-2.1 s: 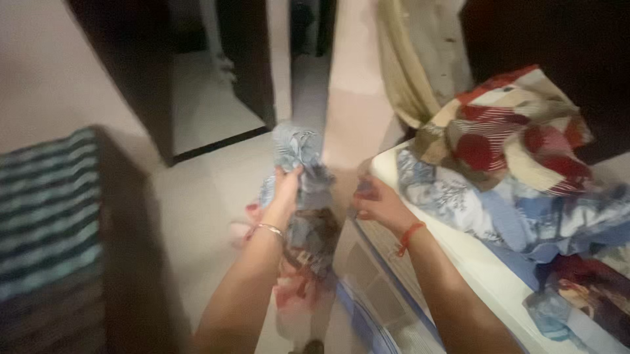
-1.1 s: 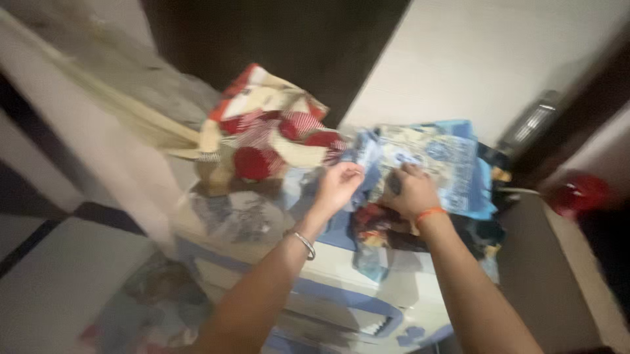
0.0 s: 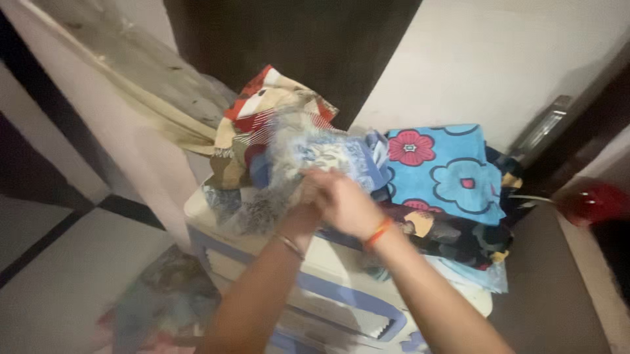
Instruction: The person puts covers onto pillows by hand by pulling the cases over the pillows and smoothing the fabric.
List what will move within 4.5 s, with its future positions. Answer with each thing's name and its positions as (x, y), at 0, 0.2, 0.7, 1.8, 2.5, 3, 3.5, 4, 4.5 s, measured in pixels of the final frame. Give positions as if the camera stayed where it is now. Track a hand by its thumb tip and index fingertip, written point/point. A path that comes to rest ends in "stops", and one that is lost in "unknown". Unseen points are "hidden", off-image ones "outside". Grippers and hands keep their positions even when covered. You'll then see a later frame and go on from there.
blue floral pillowcase: (320, 165) (266, 170) hidden hidden hidden hidden hidden hidden hidden
red and beige patterned pillowcase: (266, 113) (266, 113) (266, 113) (301, 125) (226, 226) outside outside outside hidden
right hand: (320, 197)/(312, 186) (271, 218)/(263, 199) (286, 168)/(282, 155) (246, 118)/(239, 114) (201, 268)/(200, 208) outside outside unknown

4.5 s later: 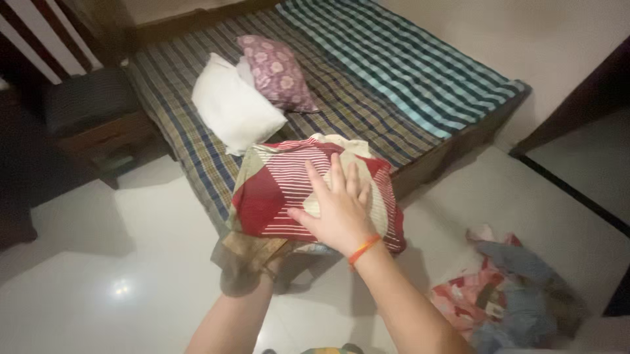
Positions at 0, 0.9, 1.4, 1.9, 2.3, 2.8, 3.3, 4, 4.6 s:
blue floral pillowcase: hidden hidden hidden hidden hidden (217, 12) (212, 11) (216, 56) (215, 76)
red and beige patterned pillowcase: (305, 195) (179, 152) (188, 67) (170, 32) outside outside outside (169, 22) (158, 43)
right hand: (291, 214)/(309, 161) (203, 175)/(213, 136) (213, 102)/(222, 70) (203, 74)/(215, 45) (193, 55)/(216, 23) (216, 39)/(238, 23) (216, 34)/(232, 20) (195, 76)/(210, 74) (191, 89)/(206, 88)

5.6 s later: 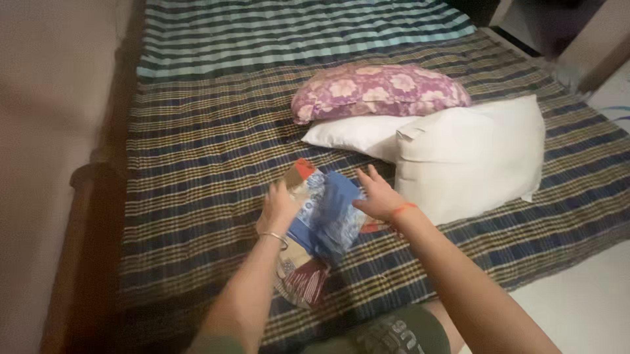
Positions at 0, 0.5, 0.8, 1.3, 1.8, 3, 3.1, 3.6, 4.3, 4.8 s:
blue floral pillowcase: (327, 214) (316, 194) (339, 144) (438, 215) (474, 190) (434, 167) (452, 200) (441, 196) (413, 178) (403, 171)
left hand: (306, 196)/(286, 182) (311, 167)/(304, 161) (371, 130)/(370, 112) (487, 122)/(478, 104) (458, 108)/(456, 95) (358, 98)/(335, 74) (426, 122)/(416, 95) (405, 107)/(420, 85) (386, 117)/(392, 101) unknown
right hand: (354, 205)/(358, 169) (355, 201)/(366, 165) (354, 182)/(390, 126) (436, 170)/(463, 114) (486, 145)/(480, 124) (577, 77)/(549, 96) (527, 85)/(513, 97) (493, 149)/(492, 136) (532, 94)/(528, 78) unknown

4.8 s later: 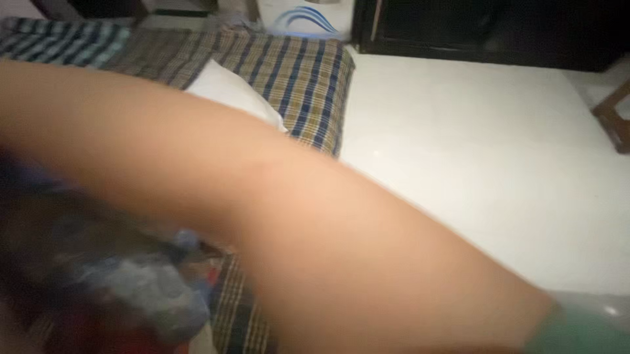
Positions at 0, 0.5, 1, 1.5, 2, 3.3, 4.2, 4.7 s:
blue floral pillowcase: (90, 228) (72, 232) (156, 198) (157, 175) (138, 143) (85, 177) (149, 152) (176, 139)

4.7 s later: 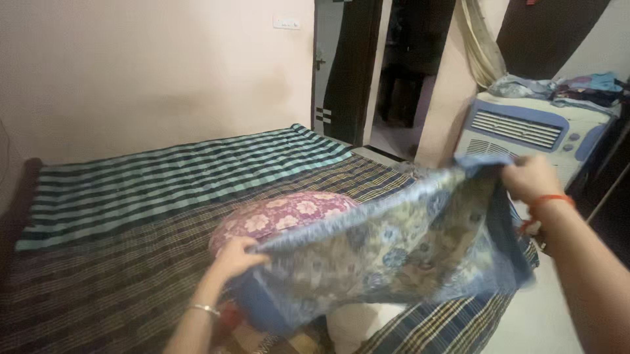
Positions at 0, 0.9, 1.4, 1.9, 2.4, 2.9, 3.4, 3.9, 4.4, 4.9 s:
blue floral pillowcase: (384, 251) (316, 178) (296, 257) (303, 256) (306, 265) (303, 259) (299, 257) (299, 266) (310, 271) (310, 300)
left hand: (265, 263)/(264, 254) (251, 221)/(252, 207) (352, 301)/(341, 273) (311, 324)/(308, 311) (311, 327)/(303, 300) (342, 313)/(330, 295) (335, 304)/(331, 298) (343, 315)/(337, 303) (317, 277)/(316, 275) (327, 275)/(327, 267)
right hand: (509, 171)/(504, 173) (381, 168)/(404, 150) (341, 305)/(342, 278) (358, 300)/(351, 271) (365, 286)/(368, 259) (355, 288)/(355, 268) (359, 290)/(359, 274) (353, 295)/(351, 279) (365, 289)/(358, 272) (358, 256)/(356, 252)

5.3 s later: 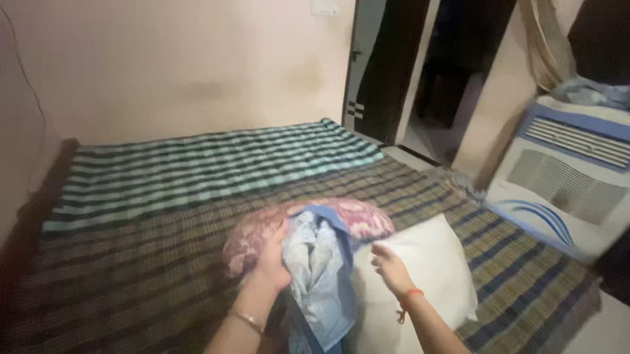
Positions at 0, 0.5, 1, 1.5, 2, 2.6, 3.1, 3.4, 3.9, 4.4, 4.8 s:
blue floral pillowcase: (320, 270) (259, 241) (247, 240) (260, 297) (288, 254) (266, 283) (265, 283) (254, 284) (263, 278) (260, 301) (256, 314)
white pillow: (418, 285) (426, 270) (420, 273) (351, 322) (334, 322) (337, 318) (341, 316) (340, 304) (348, 294) (359, 301) (367, 303)
left hand: (289, 221)/(309, 223) (211, 172)/(233, 165) (267, 169)/(271, 180) (337, 242)/(331, 242) (251, 260)/(252, 251) (266, 314)/(263, 310) (275, 300)/(274, 297) (281, 277)/(274, 266) (309, 291)/(309, 273) (331, 302)/(329, 293) (275, 289)/(272, 290)
right hand: (373, 259)/(371, 243) (343, 304)/(358, 266) (386, 281)/(395, 276) (323, 262)/(328, 255) (337, 243)/(340, 237) (375, 234)/(379, 233) (374, 228)/(379, 228) (302, 296)/(305, 259) (300, 295)/(298, 277) (299, 309)/(292, 279) (301, 318)/(298, 302)

